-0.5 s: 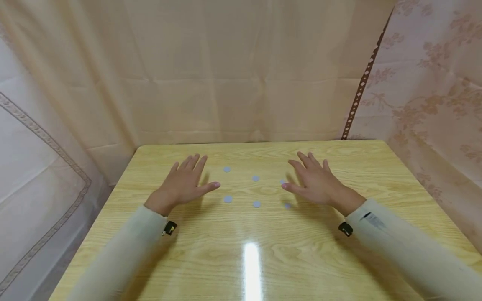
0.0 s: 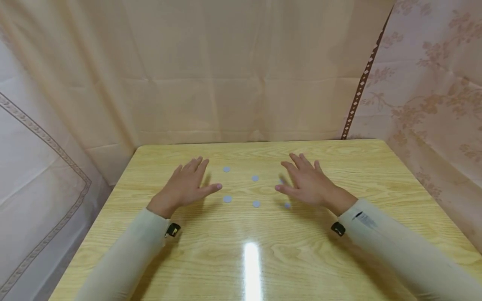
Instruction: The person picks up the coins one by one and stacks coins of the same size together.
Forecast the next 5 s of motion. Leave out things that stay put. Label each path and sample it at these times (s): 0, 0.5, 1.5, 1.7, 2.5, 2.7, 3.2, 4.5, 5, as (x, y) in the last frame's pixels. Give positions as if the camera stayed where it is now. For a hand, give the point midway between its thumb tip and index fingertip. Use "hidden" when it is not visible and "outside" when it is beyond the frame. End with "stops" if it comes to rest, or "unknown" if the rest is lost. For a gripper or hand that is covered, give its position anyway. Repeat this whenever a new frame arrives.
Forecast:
left hand: (215, 172) (219, 178) (226, 192) (225, 194) (227, 199) (227, 199) (227, 200) stops

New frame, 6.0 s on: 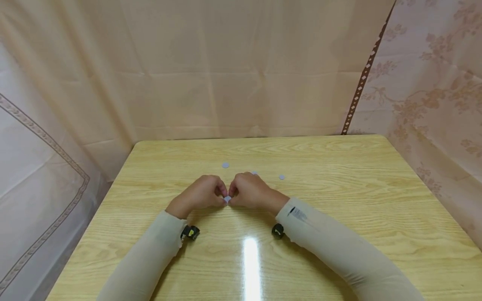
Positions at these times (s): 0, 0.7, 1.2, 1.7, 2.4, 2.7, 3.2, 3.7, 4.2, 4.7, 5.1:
large silver coin: (227, 198) (232, 200) (242, 205) (248, 212) (256, 224) stops
left hand: (226, 201) (230, 198) (238, 204) (244, 213) (253, 226) (254, 228) (253, 227) (252, 228) (252, 227) (250, 214) (240, 177)
right hand: (231, 201) (236, 197) (246, 203) (253, 208) (260, 223) (261, 224) stops

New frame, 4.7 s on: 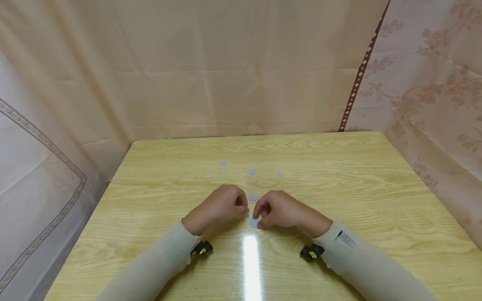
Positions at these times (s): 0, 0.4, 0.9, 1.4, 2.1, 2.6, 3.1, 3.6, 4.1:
large silver coin: (223, 163) (223, 163) (223, 163) (223, 163) (223, 163) (223, 163) (224, 165) (226, 166) (232, 166)
left hand: (247, 210) (237, 174) (228, 151) (224, 161) (225, 163) (224, 165) (224, 166) (225, 166) (232, 165)

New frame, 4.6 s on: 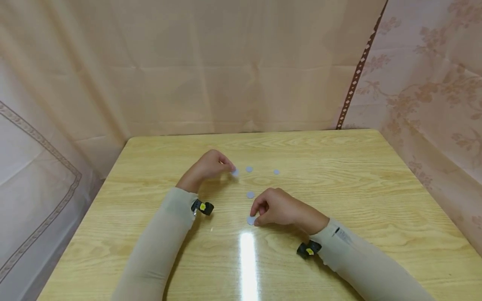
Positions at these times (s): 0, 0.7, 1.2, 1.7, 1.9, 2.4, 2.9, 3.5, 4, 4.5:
large silver coin: (236, 173) (243, 194) (244, 207) (249, 215) (250, 217) (251, 220) stops
left hand: (234, 169) (242, 189) (244, 202) (250, 211) (250, 213) (252, 216) (254, 217) (254, 217) (251, 219) (251, 222)

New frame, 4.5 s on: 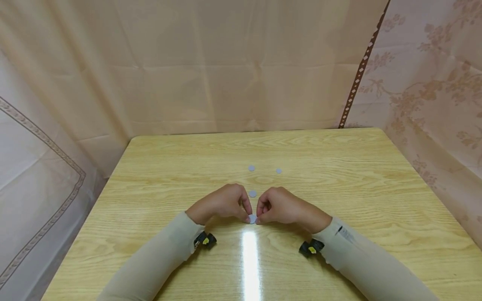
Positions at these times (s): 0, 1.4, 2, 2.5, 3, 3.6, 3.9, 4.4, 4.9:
large silver coin: (252, 218) (252, 220) (253, 219) (251, 219) (241, 212) (225, 204) stops
left hand: (250, 218) (250, 221) (251, 221) (249, 221) (238, 213) (222, 205) stops
right hand: (259, 220) (259, 221) (260, 221) (257, 219) (248, 212) (232, 206) (228, 206) (230, 205) (234, 199)

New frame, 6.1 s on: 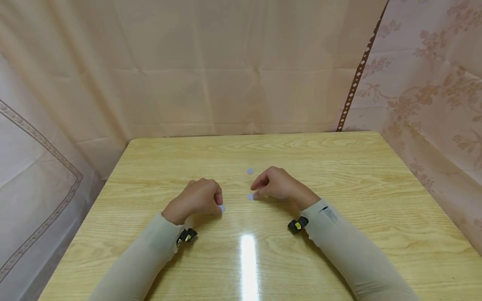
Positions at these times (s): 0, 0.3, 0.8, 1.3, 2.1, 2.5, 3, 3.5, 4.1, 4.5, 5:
medium silver coin: (251, 196) (251, 196) (251, 197) (249, 198) (251, 198) (253, 199) (254, 200) (258, 206) (256, 212) stops
right hand: (253, 193) (253, 196) (253, 197) (251, 198) (254, 198) (256, 198) (257, 197) (261, 201) (260, 209) stops

